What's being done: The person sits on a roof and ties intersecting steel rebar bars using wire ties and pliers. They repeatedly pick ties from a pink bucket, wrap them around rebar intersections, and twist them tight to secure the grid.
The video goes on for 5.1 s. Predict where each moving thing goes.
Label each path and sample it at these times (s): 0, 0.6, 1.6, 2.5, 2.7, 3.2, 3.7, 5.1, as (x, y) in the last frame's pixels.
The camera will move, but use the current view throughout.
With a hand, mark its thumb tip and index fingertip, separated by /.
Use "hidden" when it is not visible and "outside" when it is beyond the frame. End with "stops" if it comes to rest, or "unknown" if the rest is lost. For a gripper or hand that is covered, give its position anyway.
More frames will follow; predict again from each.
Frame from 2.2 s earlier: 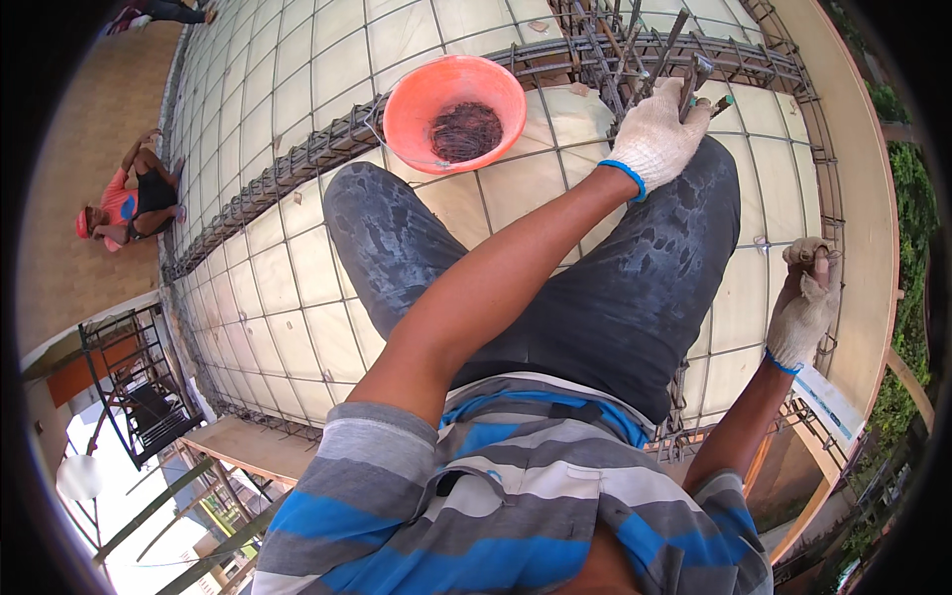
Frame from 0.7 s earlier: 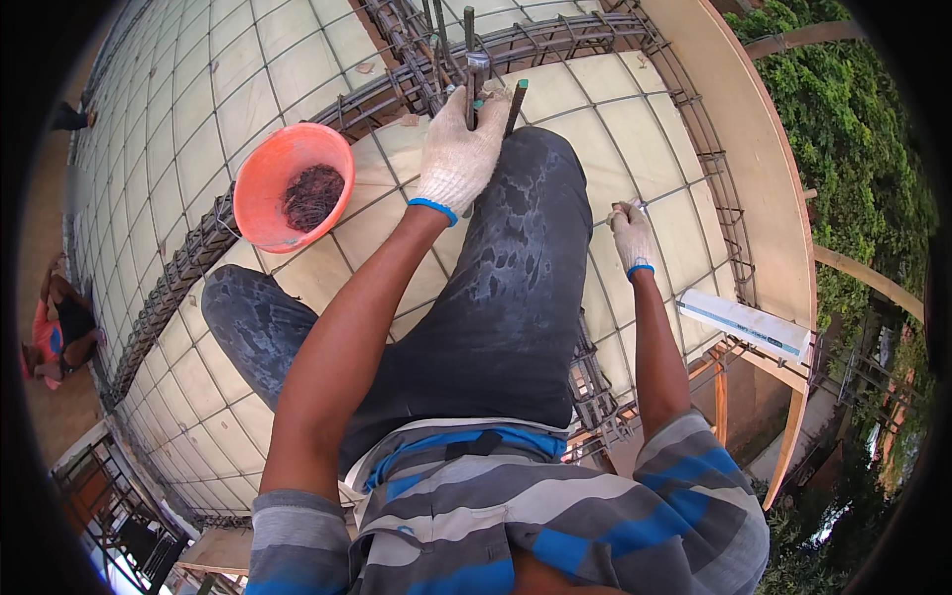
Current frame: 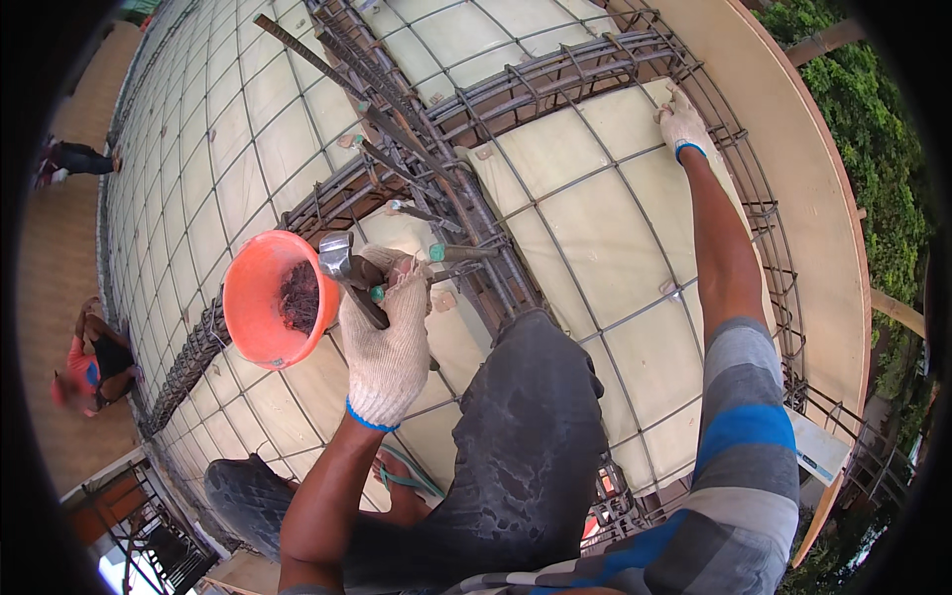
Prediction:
green-handled pliers: (366, 303) (357, 322) (360, 318) (445, 256) (438, 245) (430, 227) (386, 254) (349, 317)
left hand: (406, 262)/(410, 268) (406, 274)/(400, 285) (408, 270)/(409, 275) (463, 257)/(447, 248) (449, 249)/(439, 237) (456, 229)/(449, 222) (426, 243)/(425, 234) (390, 270)/(388, 275)
right hand: (660, 107)/(671, 91) (652, 98)/(665, 90) (673, 112)/(678, 105) (697, 182)/(686, 168) (743, 224)/(724, 171) (230, 432)/(215, 401) (669, 170)/(677, 161) (674, 122)/(679, 111)

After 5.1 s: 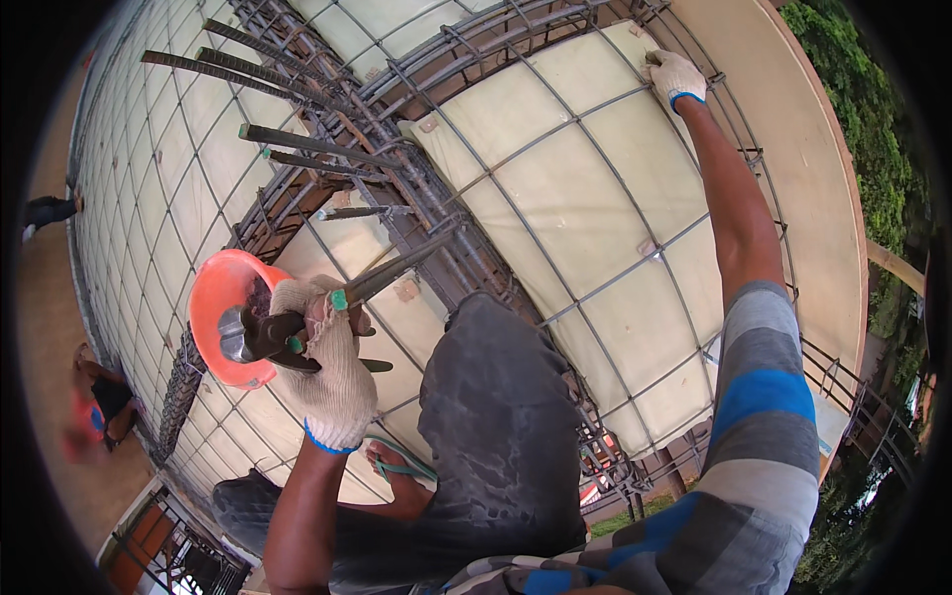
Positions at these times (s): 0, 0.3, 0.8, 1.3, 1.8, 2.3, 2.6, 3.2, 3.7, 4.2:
green-handled pliers: (295, 353) (298, 350) (292, 348) (303, 345) (337, 330) (396, 256) (416, 236) (325, 283) (321, 305) (311, 303)
left hand: (326, 295)/(328, 298) (337, 292)/(329, 298) (326, 294)/(328, 297) (346, 287)/(338, 292) (368, 281)/(358, 280) (408, 268)/(385, 255) (407, 256)/(389, 237) (366, 258)/(366, 258) (350, 264)/(353, 258) (346, 269)/(351, 266)
right hand: (645, 68)/(649, 56) (644, 66)/(652, 57) (641, 60)/(648, 52) (639, 60)/(645, 58) (662, 69)/(654, 64) (212, 589)/(109, 529) (235, 445)/(213, 429) (621, 124)/(633, 104) (614, 78)/(631, 81) (618, 86)/(624, 84)

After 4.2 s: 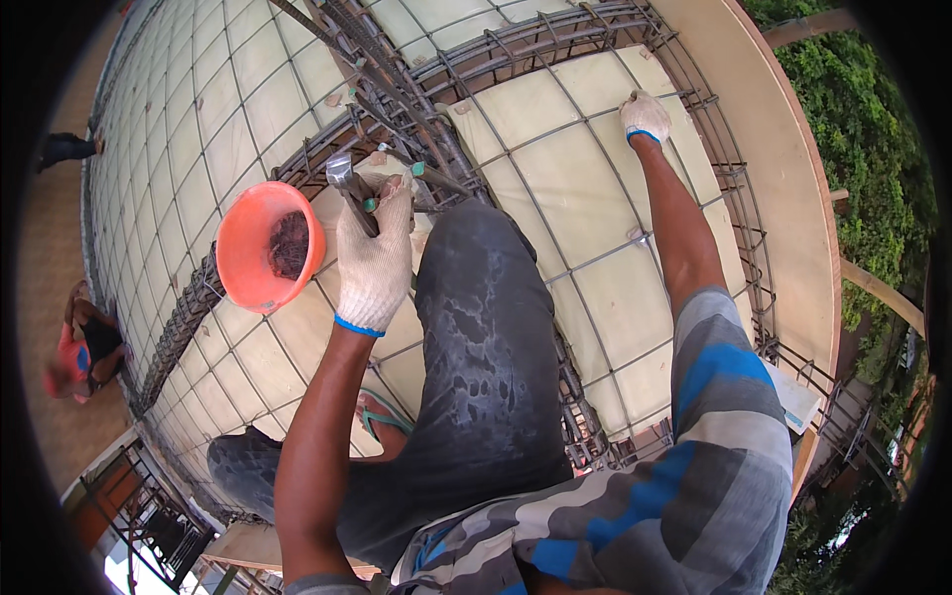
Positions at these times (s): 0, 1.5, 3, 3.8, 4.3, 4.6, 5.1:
pink plastic bucket: (271, 247) (271, 247) (266, 237) (253, 261) (295, 300) (445, 386) (575, 503)
green-handled pliers: (361, 211) (414, 181) (269, 303) (296, 363) (259, 442) (334, 540) outside
left hand: (398, 187)/(399, 190) (428, 181)/(417, 168) (268, 303)/(274, 301) (297, 365)/(310, 363) (250, 438)/(260, 431) (326, 531)/(338, 531) outside
right hand: (625, 100)/(631, 100) (615, 92)/(629, 97) (269, 262)/(270, 245) (234, 267)/(248, 274) (324, 284)/(330, 296) (470, 368)/(499, 412) (689, 515)/(684, 533)

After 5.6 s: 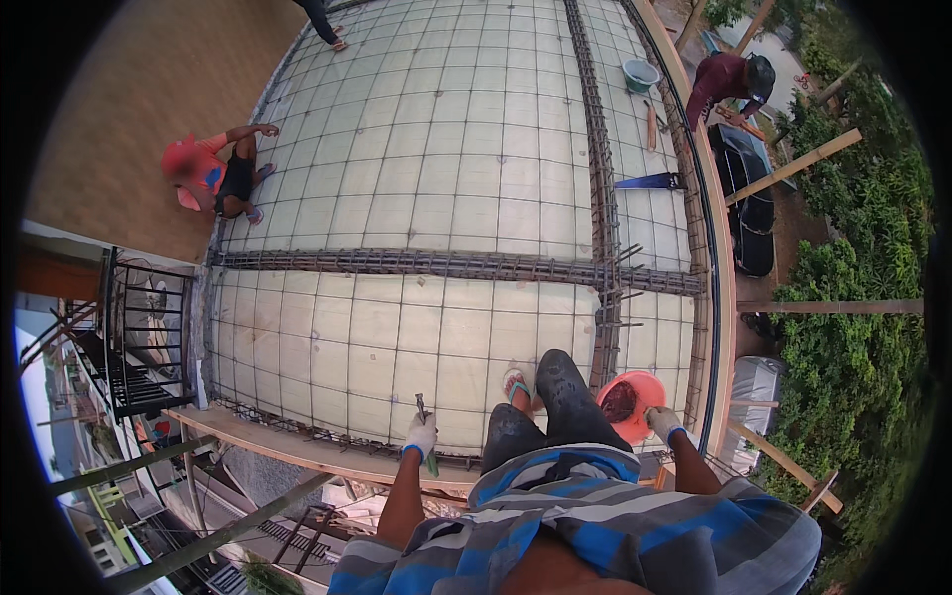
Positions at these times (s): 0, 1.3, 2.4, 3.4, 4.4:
pink plastic bucket: (631, 406) (632, 262) (601, 183) (565, 66) (557, 42)
green-handled pliers: (425, 431) (434, 377) (355, 126) (402, 81) outside
left hand: (435, 415)/(434, 419) (445, 360)/(445, 365) (364, 114)/(364, 121) (410, 73)/(410, 80) outside
right hand: (651, 410)/(646, 419) (648, 271)/(643, 280) (622, 197)/(617, 201) (572, 64)/(573, 72) (559, 41)/(554, 43)

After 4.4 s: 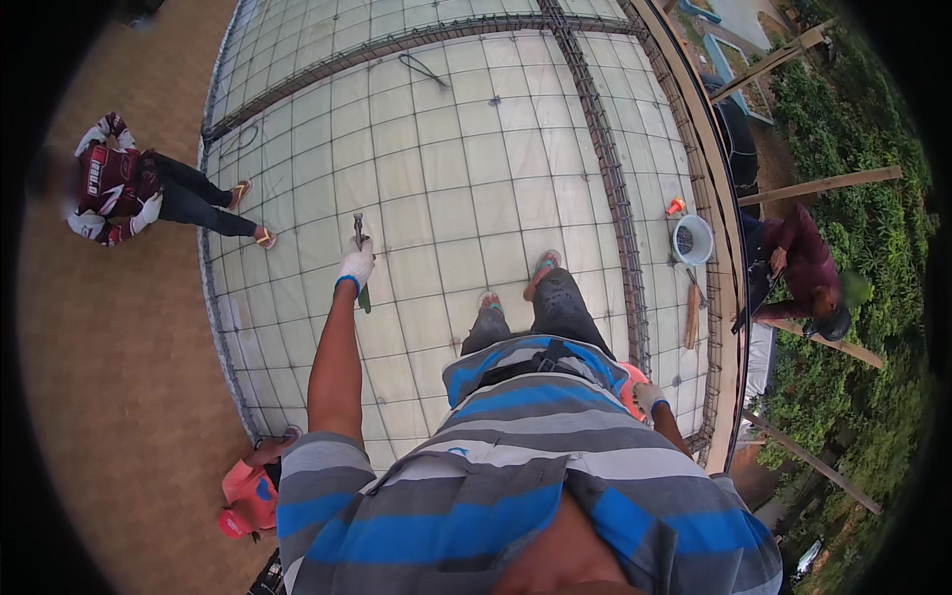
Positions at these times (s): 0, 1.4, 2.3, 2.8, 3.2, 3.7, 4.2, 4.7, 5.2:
pink plastic bucket: (634, 391) (509, 61) (496, 89) (494, 102) (511, 98) stops
green-handled pliers: (360, 257) (462, 86) (488, 108) (491, 119) (504, 111) stops
left hand: (372, 238)/(371, 240) (478, 67)/(481, 85) (492, 96)/(497, 102) (491, 110)/(492, 114) (507, 106)/(508, 109) stops
right hand: (636, 387)/(631, 393) (530, 72)/(533, 63) (581, 120)/(581, 129) (560, 134)/(564, 139) (545, 136)/(552, 139) (546, 125)/(550, 127) (545, 112)/(545, 113) (557, 116)/(558, 117) (571, 113)/(576, 118)

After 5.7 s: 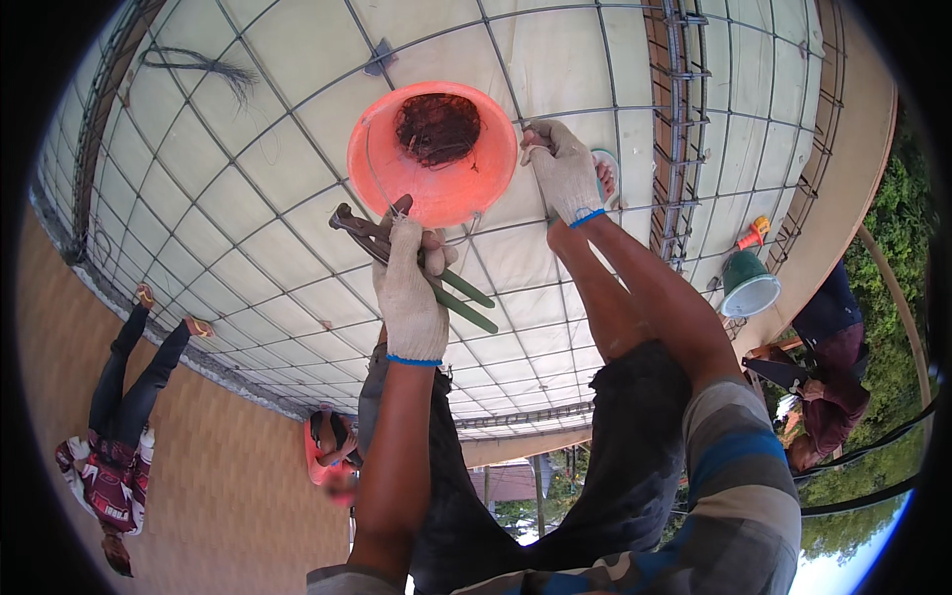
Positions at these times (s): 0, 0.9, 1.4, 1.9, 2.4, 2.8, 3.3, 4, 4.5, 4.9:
pink plastic bucket: (433, 153) (419, 160) (416, 179) (371, 226) (325, 231) (319, 218) (315, 215) (321, 217) (321, 234) (318, 235)
green-handled pliers: (411, 265) (436, 252) (456, 244) (422, 276) (358, 257) (344, 246) (337, 239) (349, 246) (342, 255) (342, 260)
left hand: (411, 221)/(414, 208) (432, 214)/(442, 206) (439, 208)/(457, 209) (391, 246)/(411, 240) (334, 235)/(342, 228) (320, 227)/(330, 215) (314, 223)/(325, 208) (323, 229)/(338, 213) (318, 240)/(329, 223) (317, 241)/(325, 223)
right hand: (533, 151)/(528, 130) (561, 129)/(570, 121) (522, 179)/(513, 154) (372, 182)/(366, 162) (315, 153)/(292, 153) (310, 148)/(289, 153) (310, 145)/(286, 158) (290, 149)/(293, 137) (294, 160)/(296, 146) (289, 159)/(292, 144)

